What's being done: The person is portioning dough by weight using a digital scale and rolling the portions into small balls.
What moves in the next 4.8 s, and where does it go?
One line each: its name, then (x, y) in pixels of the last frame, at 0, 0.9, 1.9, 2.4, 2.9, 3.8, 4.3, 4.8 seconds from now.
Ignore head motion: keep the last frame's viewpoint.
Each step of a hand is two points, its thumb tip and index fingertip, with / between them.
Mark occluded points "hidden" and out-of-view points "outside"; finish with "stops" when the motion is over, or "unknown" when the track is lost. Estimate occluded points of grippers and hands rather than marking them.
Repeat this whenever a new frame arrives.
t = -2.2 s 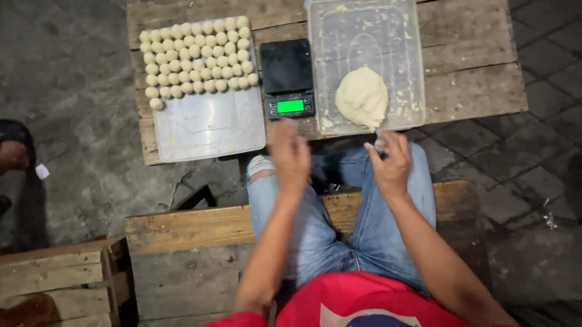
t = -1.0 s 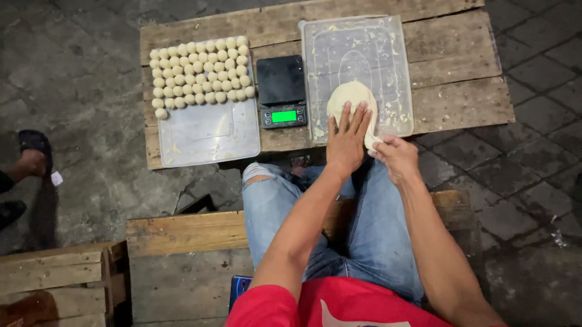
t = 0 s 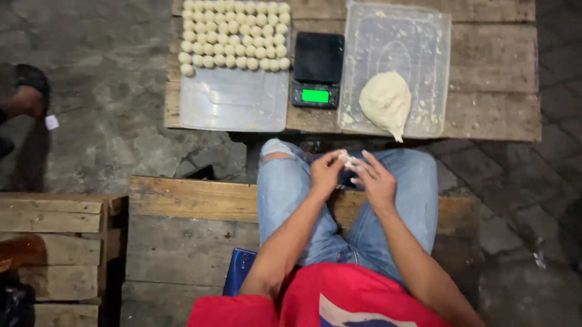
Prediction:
right hand: (358, 169)/(365, 151) (363, 161)/(374, 147) (402, 133)/(407, 130) (396, 144)/(398, 138) (359, 161)/(352, 160) (349, 160)/(353, 148) (360, 159)/(359, 159) (357, 159)/(357, 155)

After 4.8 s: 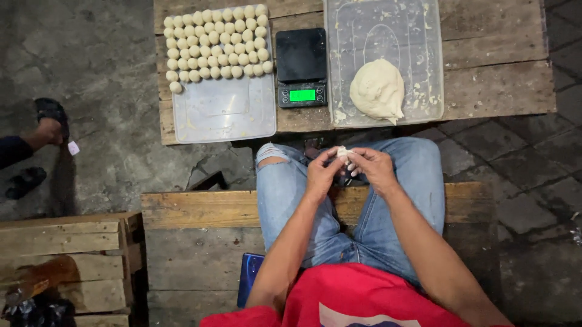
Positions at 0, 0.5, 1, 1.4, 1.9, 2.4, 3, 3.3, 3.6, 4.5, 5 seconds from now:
small dough portion: (343, 153) (311, 88) (306, 57) (303, 59) (303, 59) (303, 59) (303, 59) (307, 57) (343, 125) (338, 215) hidden
left hand: (345, 157)/(340, 148) (315, 92)/(304, 79) (302, 56)/(288, 40) (349, 163)/(353, 169) (342, 163)/(344, 166) (339, 167)/(345, 168) (303, 82)/(291, 75) (307, 59)/(296, 55) (348, 130)/(345, 125) (323, 199)/(328, 182) (310, 194)/(328, 167)
right hand: (351, 156)/(351, 151) (363, 143)/(359, 137) (360, 147)/(356, 142) (350, 153)/(349, 157) (348, 156)/(348, 159) (349, 154)/(349, 157) (351, 153)/(351, 156) (353, 155)/(353, 158) (359, 163)/(364, 146) (342, 220)/(340, 202) (316, 246)/(314, 203)

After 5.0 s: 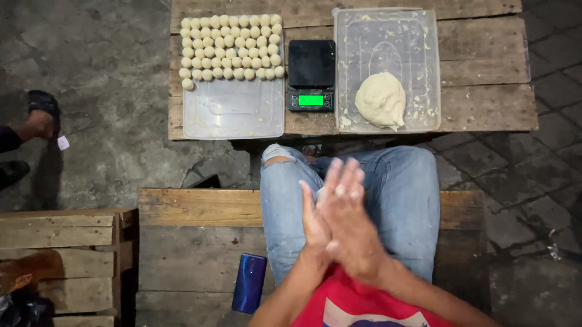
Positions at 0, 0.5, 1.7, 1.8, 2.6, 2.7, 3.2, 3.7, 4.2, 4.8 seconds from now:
small dough portion: hidden hidden hidden hidden (321, 164) (300, 151) (202, 93) (199, 83) (195, 82) (200, 82)
left hand: (322, 187)/(339, 163) (356, 239)/(351, 218) (303, 165)/(340, 148) (314, 166)/(340, 146) (321, 163)/(323, 150) (310, 152)/(304, 140) (211, 99)/(197, 90) (209, 92)/(185, 89) (198, 84)/(179, 83) (232, 93)/(217, 85)
right hand: (333, 231)/(331, 191) (349, 212)/(346, 171) (318, 228)/(313, 185) (316, 224)/(310, 184) (404, 146)/(417, 122) (411, 148)/(426, 128) (409, 150)/(416, 135) (410, 149)/(413, 134) (410, 147)/(413, 135) (408, 143)/(410, 133)

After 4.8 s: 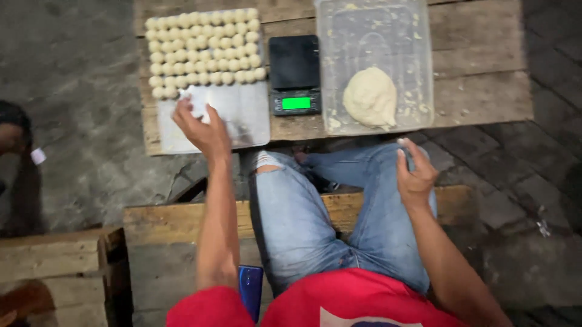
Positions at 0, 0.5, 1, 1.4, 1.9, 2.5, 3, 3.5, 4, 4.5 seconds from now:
small dough portion: hidden hidden (393, 124) (401, 131) (390, 143) (333, 139) (294, 66) stops
left hand: (209, 108)/(192, 101) (378, 155)/(376, 121) (391, 146)/(395, 116) (389, 144)/(395, 113) (396, 158)/(383, 133) (333, 135)/(322, 128) (294, 65)/(287, 58) (323, 130)/(320, 130) (343, 172)/(344, 169) (345, 174)/(346, 169)
right hand: (402, 150)/(404, 140) (383, 129)/(401, 113) (391, 122)/(397, 116) (402, 132)/(409, 127) (412, 152)/(400, 140) (387, 166)/(383, 156) (382, 170)/(379, 160) (389, 156)/(397, 147) (384, 133)/(396, 128) (387, 135)/(394, 129)

